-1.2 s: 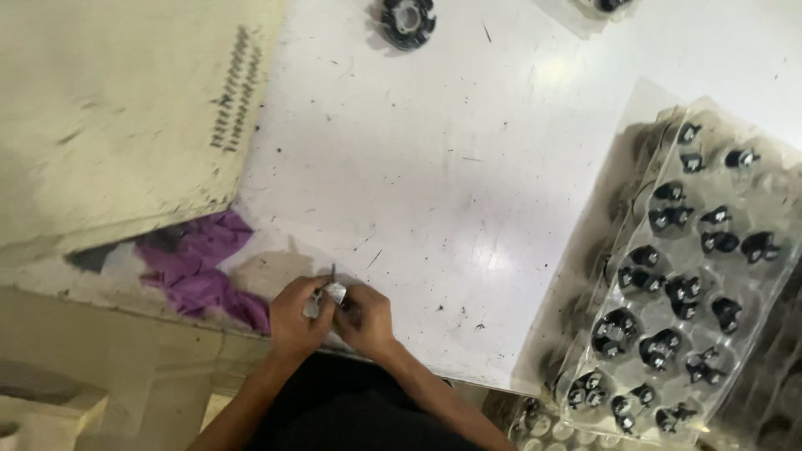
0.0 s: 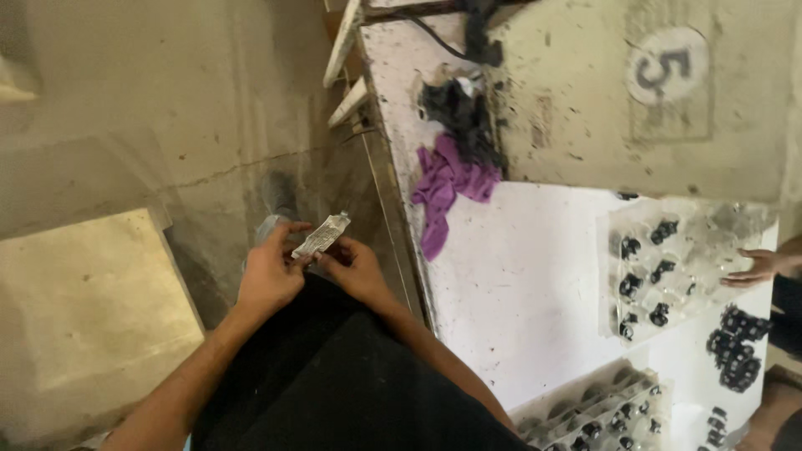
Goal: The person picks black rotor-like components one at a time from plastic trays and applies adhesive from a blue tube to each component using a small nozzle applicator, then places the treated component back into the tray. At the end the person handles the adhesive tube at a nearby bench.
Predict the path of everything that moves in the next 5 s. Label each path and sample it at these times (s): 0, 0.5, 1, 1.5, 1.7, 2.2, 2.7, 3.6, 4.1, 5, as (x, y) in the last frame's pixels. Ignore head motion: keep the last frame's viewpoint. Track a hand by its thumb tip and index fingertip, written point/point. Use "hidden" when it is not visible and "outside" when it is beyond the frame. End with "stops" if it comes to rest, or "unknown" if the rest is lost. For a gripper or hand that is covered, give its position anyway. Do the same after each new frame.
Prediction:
flattened silver adhesive tube: (321, 237) (298, 157) hidden hidden hidden hidden hidden hidden hidden hidden
blue adhesive tube with white cap: hidden hidden hidden hidden hidden hidden hidden (435, 31) (397, 101) (423, 56)
left hand: (308, 256)/(306, 224) (205, 266)/(190, 251) (148, 357)/(138, 356) (178, 225)/(172, 216) (235, 118)/(237, 103) outside outside (420, 23)/(429, 26) outside outside
right hand: (320, 257)/(317, 243) (300, 157)/(294, 165) (392, 147)/(387, 155) (303, 167)/(307, 167) (308, 160)/(310, 154) (419, 123)/(422, 116) (423, 72)/(426, 71) (452, 30)/(460, 32) (417, 89)/(416, 109) outside

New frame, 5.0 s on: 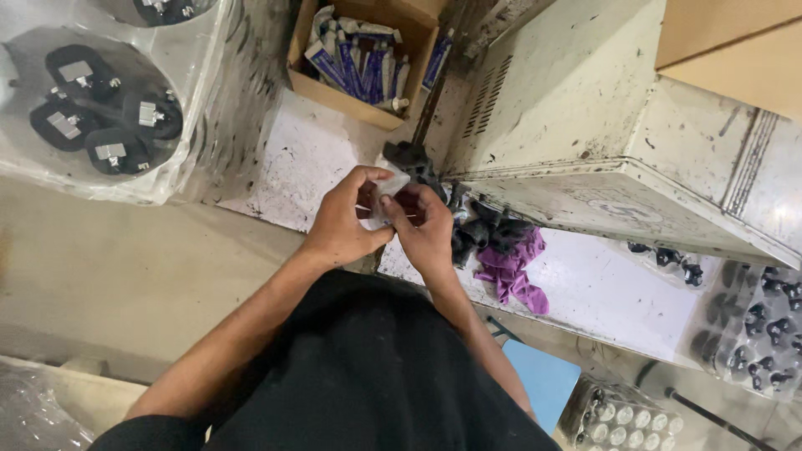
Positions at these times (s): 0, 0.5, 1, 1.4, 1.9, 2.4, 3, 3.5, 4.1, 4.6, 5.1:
small clear plastic bag: (383, 192) (376, 194) (370, 213) (376, 209) (355, 199) (377, 129) hidden hidden hidden hidden hidden
small translucent nozzle: hidden hidden hidden (396, 212) (372, 205) (441, 192) (380, 231) (338, 221) (344, 219) stops
small flat blade: (368, 198) (368, 198) (368, 198) (368, 198) (368, 198) (368, 198) (368, 198) (368, 198) (354, 220) hidden hidden
left hand: (396, 219)/(387, 173) (366, 191)/(361, 189) (369, 189)/(363, 187) (379, 205)/(374, 196) (350, 188)/(356, 181) (352, 109)/(354, 101) (372, 245)/(382, 220) (342, 221)/(338, 217) stops
right hand: (390, 201)/(396, 190) (398, 202)/(407, 194) (376, 211)/(384, 206) (390, 215)/(397, 203) (360, 197)/(367, 194) (449, 199)/(450, 192) (387, 230)/(387, 228) (371, 217)/(383, 205) (359, 234)/(357, 223) stops

